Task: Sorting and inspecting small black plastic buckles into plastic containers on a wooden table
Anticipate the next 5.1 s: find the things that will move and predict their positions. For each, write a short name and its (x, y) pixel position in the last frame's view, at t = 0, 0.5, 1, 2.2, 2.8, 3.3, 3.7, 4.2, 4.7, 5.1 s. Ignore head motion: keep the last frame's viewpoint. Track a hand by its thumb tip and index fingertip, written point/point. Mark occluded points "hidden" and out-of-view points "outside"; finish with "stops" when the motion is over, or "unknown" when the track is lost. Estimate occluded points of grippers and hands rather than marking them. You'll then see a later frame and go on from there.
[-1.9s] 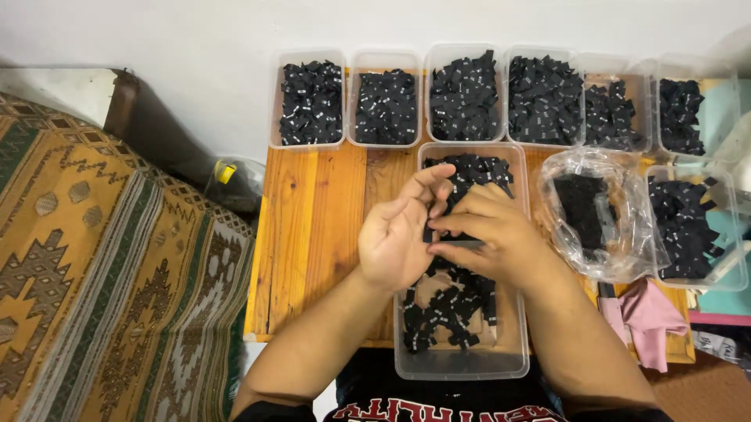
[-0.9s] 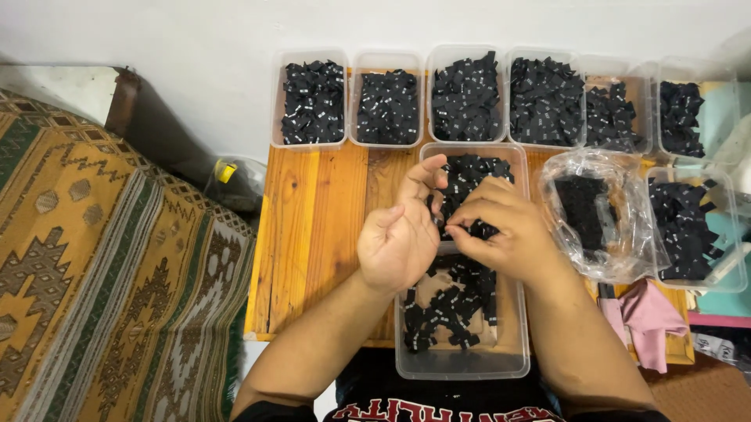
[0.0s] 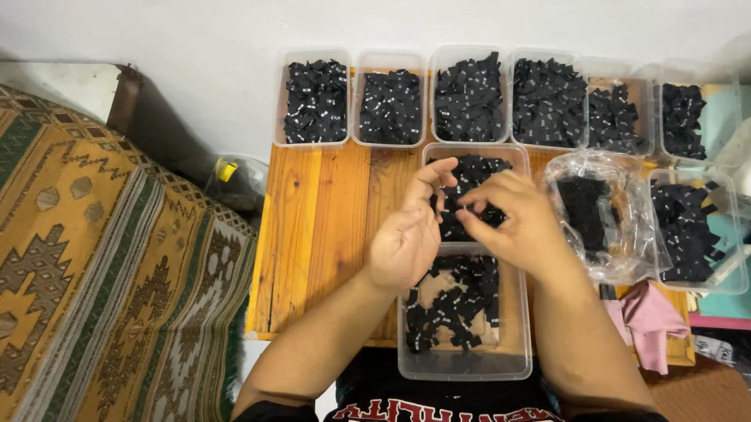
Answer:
small bunch of black buckles: (435, 205) (449, 206) (443, 224) hidden hidden hidden hidden hidden hidden hidden
small black buckle: hidden hidden hidden hidden (466, 269) (464, 234) (469, 223) (466, 219) hidden hidden
left hand: (424, 214)/(451, 154) (448, 236)/(471, 161) (462, 230)/(473, 207) (392, 171)/(399, 167) (397, 178)/(404, 174) (461, 243)/(455, 242) (460, 225)/(450, 223) (464, 223)/(459, 227) (437, 199)/(430, 210) (442, 220)/(444, 213)
right hand: (460, 211)/(462, 205) (453, 214)/(457, 214) (481, 202)/(482, 200) (473, 276)/(472, 279) (468, 272)/(467, 272) (470, 226)/(463, 231) (483, 213)/(476, 214) (476, 212)/(471, 213) (489, 283)/(490, 277) (481, 286)/(480, 279)

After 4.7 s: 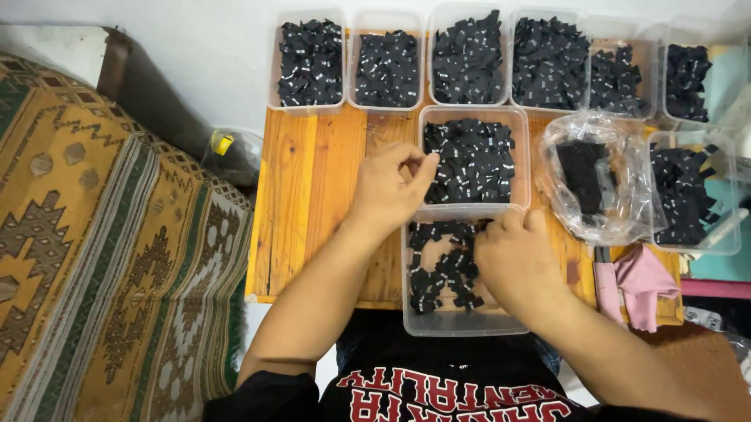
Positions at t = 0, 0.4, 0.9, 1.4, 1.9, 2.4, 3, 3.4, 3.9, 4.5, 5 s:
handful of black buckles: hidden (475, 240) (456, 230) (452, 222) (449, 200) (443, 191) (440, 186) (432, 182) (436, 182) (433, 181) (430, 184)
left hand: (434, 159)/(427, 171) (438, 178)/(441, 172) (441, 200)/(478, 201) (443, 204)/(469, 187) (450, 197)/(463, 168) (447, 191)/(460, 157) (441, 186)/(453, 151) (437, 184)/(443, 147) (444, 187)/(449, 148) (442, 185)/(449, 149) (459, 187)/(455, 165)
right hand: (485, 247)/(486, 242) (477, 248)/(476, 241) (466, 226)/(460, 219) (491, 184)/(486, 178) (481, 177)/(481, 163) (489, 164)/(489, 158) (460, 200)/(459, 203) (474, 182)/(472, 177) (465, 189)/(461, 193) (480, 180)/(478, 178) (480, 179)/(478, 179)

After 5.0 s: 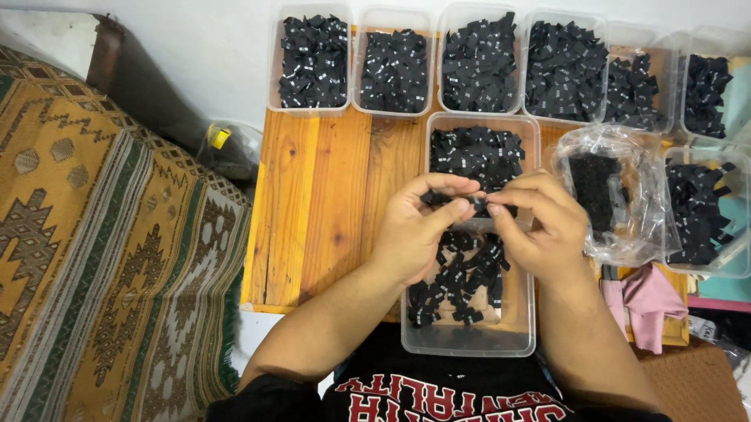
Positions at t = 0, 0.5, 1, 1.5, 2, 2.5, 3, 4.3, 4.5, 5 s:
handful of black buckles: (439, 199) (436, 206) (444, 210) (446, 208) (449, 210) (449, 210) (451, 220) stops
left hand: (469, 203)/(466, 180) (462, 194)/(462, 175) (447, 190)/(463, 169) (445, 187)/(463, 172) (447, 201)/(467, 182) (467, 196)/(476, 187) (453, 203)/(483, 190) (443, 190)/(489, 187) (439, 190)/(487, 184) (434, 191)/(478, 184)
right hand: (493, 197)/(490, 198) (503, 188)/(498, 169) (507, 176)/(508, 166) (455, 223)/(459, 216) (490, 192)/(496, 189) (497, 199)/(499, 195) (482, 202)/(485, 180) (489, 198)/(484, 193) (517, 175)/(515, 161) (456, 227)/(461, 225)

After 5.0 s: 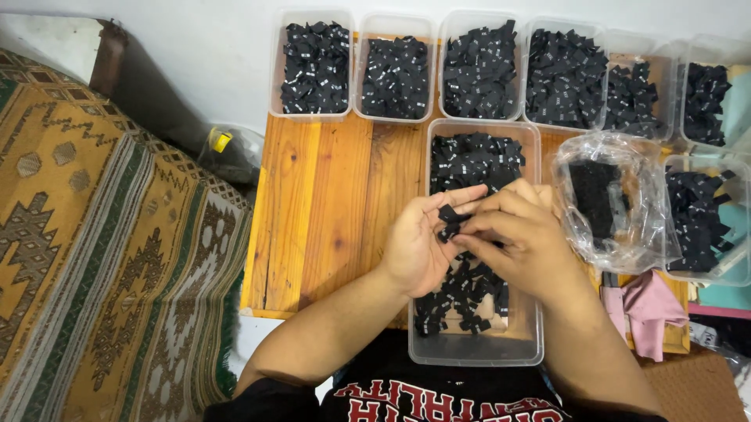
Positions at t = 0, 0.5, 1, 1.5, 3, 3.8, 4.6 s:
right hand: (457, 232)/(461, 230) (504, 190)/(502, 181) (469, 221)/(471, 218) (487, 209)/(495, 205) (458, 234)/(464, 224) (518, 178)/(517, 166) (503, 196)/(508, 197)

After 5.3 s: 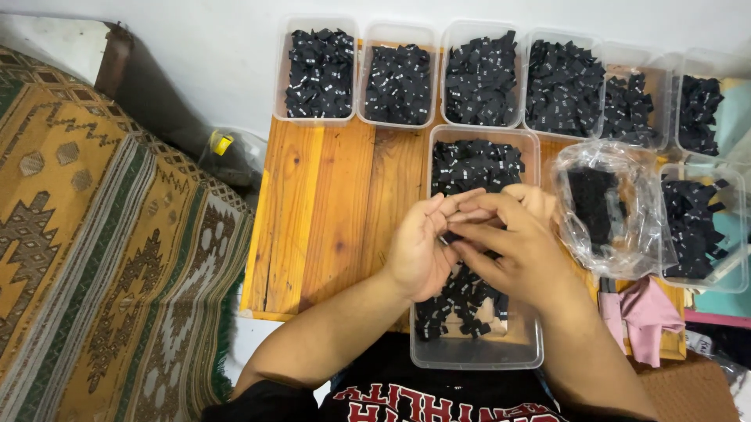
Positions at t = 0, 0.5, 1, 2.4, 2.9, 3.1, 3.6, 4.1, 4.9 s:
left hand: (435, 194)/(482, 188) (438, 197)/(488, 199) (442, 196)/(493, 197) (440, 194)/(488, 191) (424, 203)/(465, 176) (408, 204)/(454, 190) (400, 175)/(427, 175) (423, 184)/(442, 183) (449, 204)/(486, 212)
right hand: (460, 239)/(452, 227) (464, 235)/(464, 229) (517, 185)/(517, 182) (470, 236)/(469, 219) (516, 190)/(518, 188) (509, 192)/(514, 174) (445, 268)/(438, 240) (456, 261)/(449, 262) (462, 237)/(459, 226)

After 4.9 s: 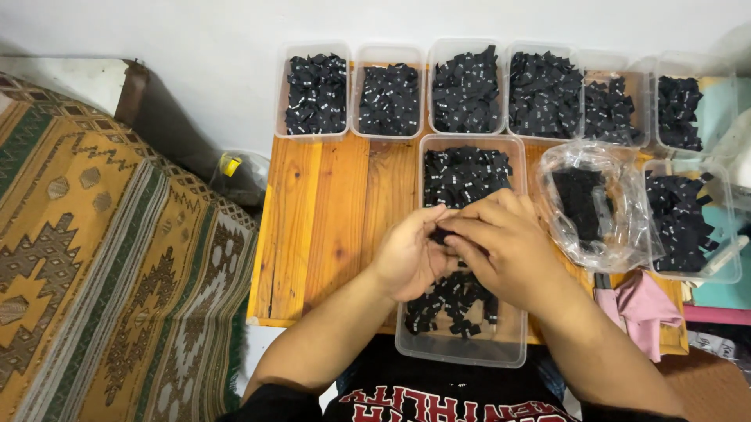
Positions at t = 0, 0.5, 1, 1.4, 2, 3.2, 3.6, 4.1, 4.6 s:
handful of black buckles: (441, 236) (435, 237) (434, 234) (428, 228) (415, 219) (435, 231) (430, 231) stops
left hand: (439, 207)/(474, 213) (426, 198)/(478, 208) (414, 194)/(471, 195) (411, 195)/(460, 187) (393, 190)/(443, 170) (414, 188)/(471, 187) (405, 186)/(463, 181) stops
right hand: (448, 235)/(445, 225) (538, 357)/(526, 356) (425, 333)/(468, 311) (449, 247)/(449, 218) (487, 199)/(483, 188) (455, 210)/(456, 197) (481, 188)/(482, 186) (442, 225)/(439, 221) (450, 217)/(452, 215)

